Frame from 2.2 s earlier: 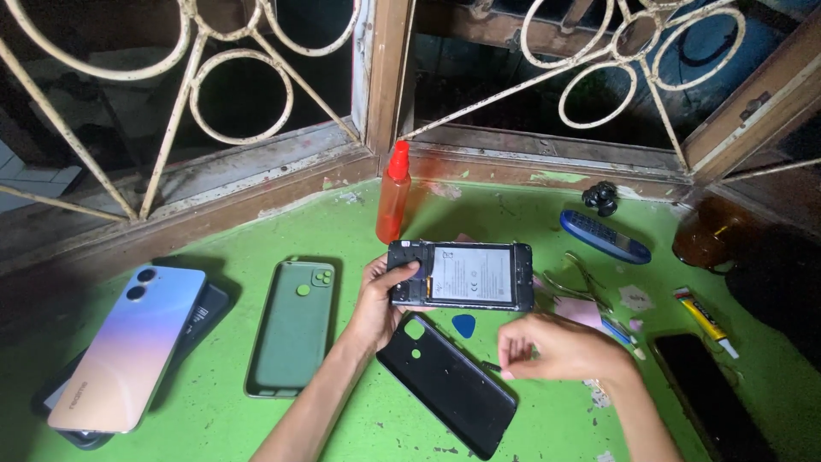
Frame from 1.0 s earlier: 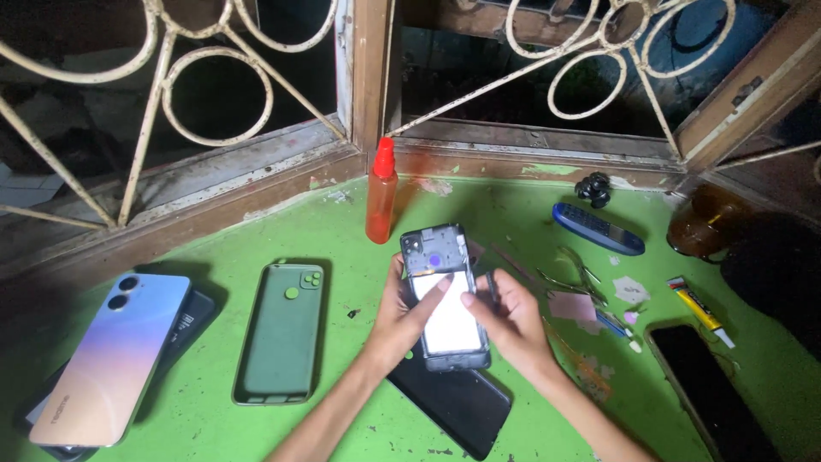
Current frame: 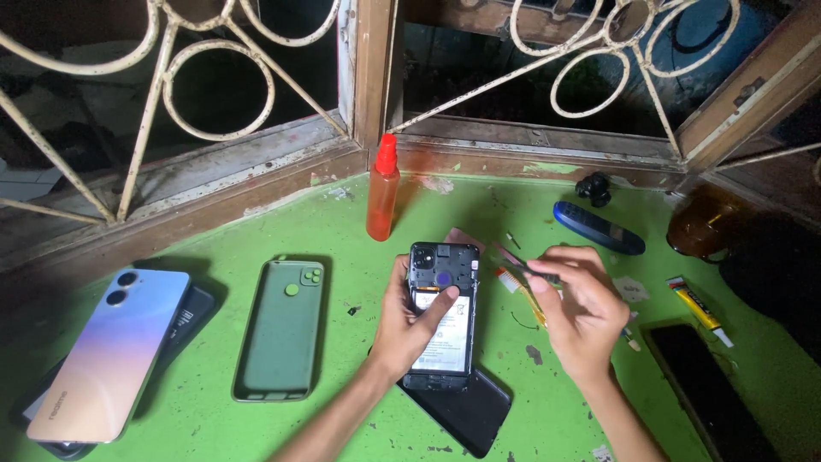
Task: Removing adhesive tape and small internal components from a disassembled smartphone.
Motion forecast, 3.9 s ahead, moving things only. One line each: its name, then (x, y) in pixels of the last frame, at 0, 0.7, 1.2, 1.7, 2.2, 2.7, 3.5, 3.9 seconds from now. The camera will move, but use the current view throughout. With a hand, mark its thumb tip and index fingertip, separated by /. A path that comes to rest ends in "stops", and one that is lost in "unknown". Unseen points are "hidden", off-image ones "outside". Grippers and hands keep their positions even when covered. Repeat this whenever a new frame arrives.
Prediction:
opened smartphone with exposed battery: (440, 316) (442, 317) (444, 319) (446, 322) (452, 327) stops
small black precision screwdriver: (530, 271) (512, 287) (515, 273) (510, 277) (498, 279) (494, 279) stops
left hand: (459, 289)/(436, 256) (458, 291)/(440, 264) (463, 296)/(444, 268) (465, 294)/(450, 270) (470, 300)/(455, 273) stops
right hand: (530, 281)/(536, 265) (514, 296)/(528, 282) (523, 285)/(530, 266) (509, 283)/(514, 267) (481, 287)/(500, 272) (493, 285)/(498, 271) (489, 283)/(501, 271) (478, 287)/(493, 271)

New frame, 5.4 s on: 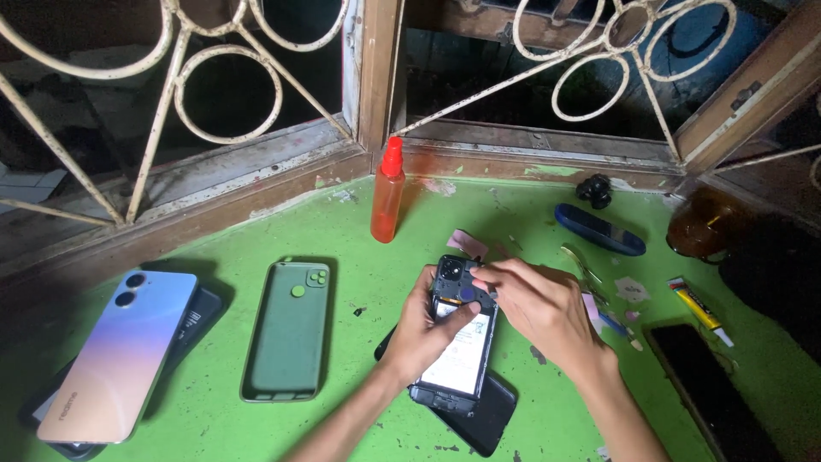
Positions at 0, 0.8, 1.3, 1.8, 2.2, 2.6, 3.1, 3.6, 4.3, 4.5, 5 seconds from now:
opened smartphone with exposed battery: (457, 334) (427, 309) (435, 317) (459, 346) stops
small black precision screwdriver: (480, 275) (463, 388) (515, 273) (545, 252) (541, 260) (539, 264) (523, 274) (518, 278) (518, 279) stops
left hand: (480, 307)/(466, 277) (445, 279)/(429, 254) (453, 287)/(437, 258) (487, 321)/(472, 289) (490, 325)/(473, 292) stops
right hand: (492, 282)/(483, 280) (459, 415)/(449, 404) (516, 290)/(509, 274) (540, 261)/(540, 230) (534, 272)/(552, 230) (532, 276)/(551, 239) (513, 288)/(524, 258) (530, 279)/(522, 256) (505, 289)/(522, 263) (519, 288)/(531, 278) (505, 292)/(528, 271)

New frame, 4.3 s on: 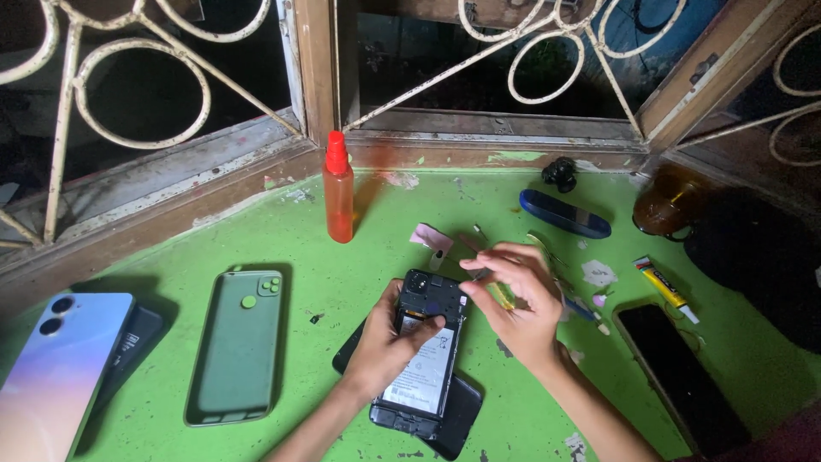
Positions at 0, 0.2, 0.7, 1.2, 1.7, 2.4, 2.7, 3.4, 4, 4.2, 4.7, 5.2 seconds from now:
opened smartphone with exposed battery: (418, 352) (421, 351) (421, 351) (421, 352) (422, 353) (428, 302) (426, 346) (421, 334) (399, 293) (392, 284) (383, 298) (398, 321)
small black precision screwdriver: (477, 275) (482, 276) (481, 280) (480, 277) (480, 273) (470, 275) (467, 275) (461, 280) hidden hidden hidden (480, 269)
left hand: (446, 323)/(434, 293) (448, 322)/(435, 291) (448, 322)/(436, 295) (447, 320)/(434, 294) (449, 322)/(436, 292) (442, 315)/(430, 292) (444, 349)/(482, 353) (436, 330)/(472, 334) (406, 302)/(412, 297) (403, 282)/(391, 271) (395, 264)/(368, 244) (418, 286)/(401, 259)
right hand: (465, 286)/(479, 258) (480, 284)/(490, 273) (466, 289)/(486, 266) (486, 282)/(486, 254) (487, 278)/(487, 250) (486, 279)/(472, 276) (495, 256)/(476, 279) (477, 261)/(464, 275) (440, 284)/(432, 302) (406, 345)/(407, 351) (429, 351)/(450, 360) (478, 266)/(455, 244)

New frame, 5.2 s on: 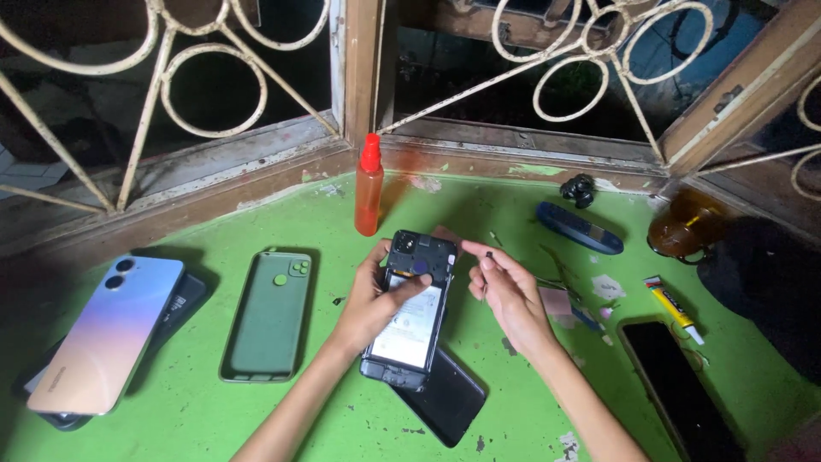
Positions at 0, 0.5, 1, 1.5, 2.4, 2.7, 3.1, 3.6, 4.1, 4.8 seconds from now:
opened smartphone with exposed battery: (408, 309) (425, 350) (426, 354) (424, 357) (402, 328) (387, 316) (380, 315) (384, 313) (388, 313) (390, 311)
small black precision screwdriver: (488, 271) (496, 264) (491, 269) (486, 273) (438, 244) (433, 238) (426, 230) (417, 219) hidden hidden
left hand: (429, 279)/(416, 253) (451, 327)/(451, 293) (460, 339)/(463, 300) (457, 337)/(458, 301) (435, 308)/(437, 276) (417, 298)/(421, 261) (410, 289)/(415, 253) (413, 294)/(416, 256) (423, 294)/(422, 255) (422, 291)/(422, 252)
right hand: (486, 267)/(466, 246) (507, 263)/(511, 238) (497, 270)/(502, 246) (490, 274)/(492, 250) (431, 249)/(442, 243) (405, 226)/(407, 221) (395, 232)/(399, 221) (414, 219)/(413, 203) (412, 223)/(412, 213) (422, 217)/(415, 205)

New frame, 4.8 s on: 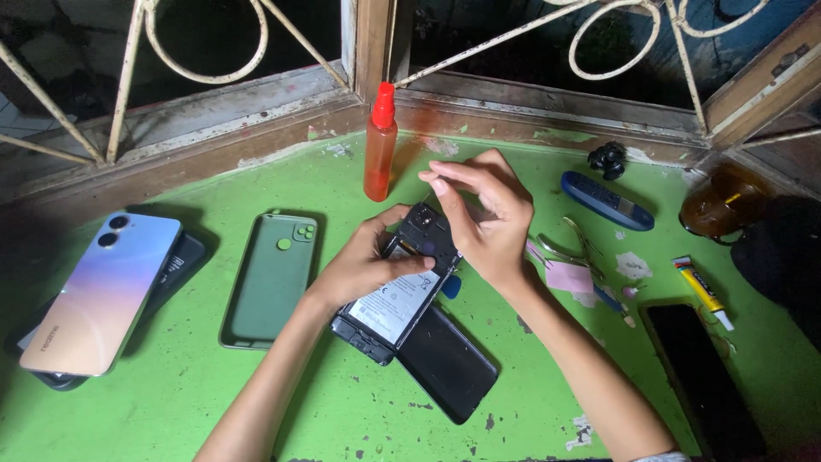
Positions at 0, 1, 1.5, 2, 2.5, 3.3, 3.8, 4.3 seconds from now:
small black precision screwdriver: hidden (424, 188) (436, 198) (445, 205) (459, 218) hidden hidden hidden
left hand: (433, 262)/(435, 220) (418, 267)/(426, 224) (417, 269)/(424, 225) (417, 269)/(423, 229) (424, 284)/(441, 238) (420, 301)/(426, 312) (414, 299)/(425, 309) (407, 278)/(409, 287)
right hand: (438, 180)/(430, 165) (424, 191)/(416, 164) (416, 201)/(406, 177) (408, 210)/(407, 205) (430, 229)/(429, 218) (445, 342)/(449, 334) (440, 335)/(442, 325) (493, 382)/(484, 361)

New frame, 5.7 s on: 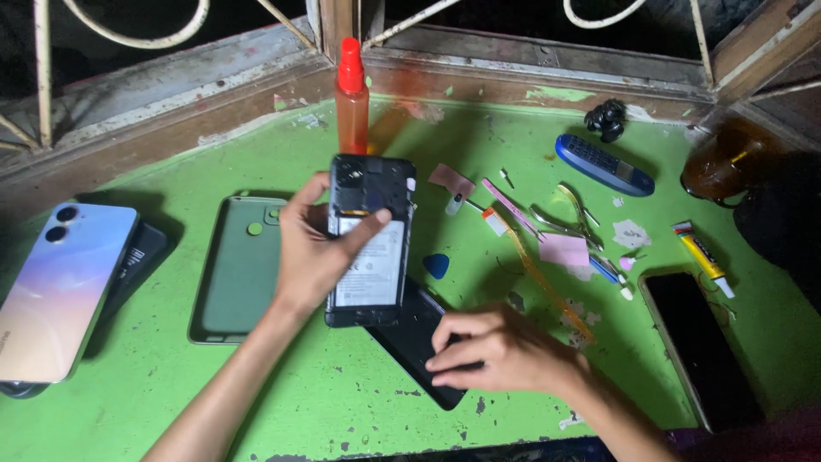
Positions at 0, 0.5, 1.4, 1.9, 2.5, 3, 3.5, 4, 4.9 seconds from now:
opened smartphone with exposed battery: (369, 240) (387, 253) (388, 256) (359, 236) (316, 211) (315, 211) (310, 210) stops
small black precision screwdriver: hidden hidden hidden hidden hidden (484, 306) (536, 271) hidden hidden
black phone back cover: (419, 340) (415, 347) (416, 349) (423, 342) (420, 335) (416, 330) (416, 331) (417, 331) (408, 322)
left hand: (390, 215)/(369, 185) (412, 233)/(396, 201) (412, 239)/(399, 202) (379, 209)/(361, 175) (331, 178)/(306, 151) (327, 179)/(303, 153) (324, 176)/(299, 153) stops
right hand: (435, 379)/(432, 364) (425, 383)/(421, 376) (417, 375)/(408, 358) (425, 337)/(421, 308) (445, 306)/(438, 305) (460, 335)/(460, 326) (510, 293)/(495, 285) (435, 395)/(433, 293) (441, 379)/(435, 290)

